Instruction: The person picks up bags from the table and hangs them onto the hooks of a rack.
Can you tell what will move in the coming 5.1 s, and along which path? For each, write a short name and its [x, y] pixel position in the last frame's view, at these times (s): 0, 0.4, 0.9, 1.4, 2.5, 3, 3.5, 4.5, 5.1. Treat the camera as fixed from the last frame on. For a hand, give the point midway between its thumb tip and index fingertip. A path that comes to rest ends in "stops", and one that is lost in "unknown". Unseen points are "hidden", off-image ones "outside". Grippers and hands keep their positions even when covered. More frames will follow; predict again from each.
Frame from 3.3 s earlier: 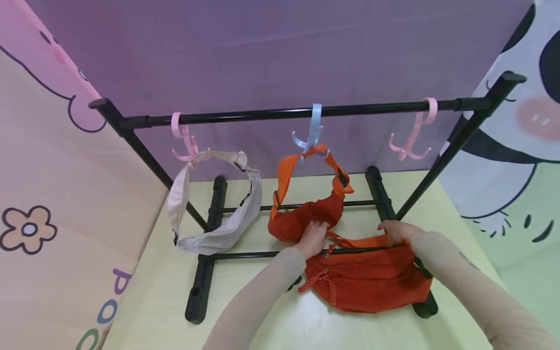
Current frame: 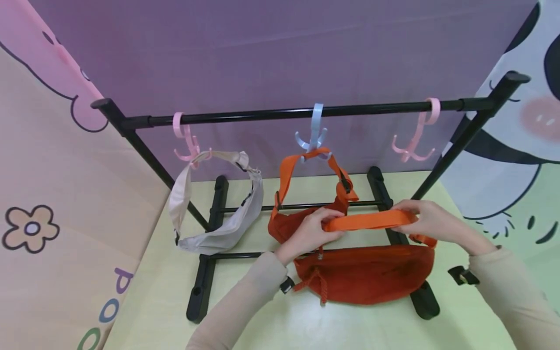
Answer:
large orange waist bag: [367, 272] [370, 267] [380, 260] [389, 254] [407, 236] [403, 225] stops
left hand: [346, 224] [350, 225] [357, 223] [364, 212] [381, 177] [383, 159] [382, 154] [379, 158] [380, 166]
right hand: [392, 223] [397, 221] [412, 211] [426, 195] [456, 157] [456, 143] [450, 142] [443, 151] [440, 155]

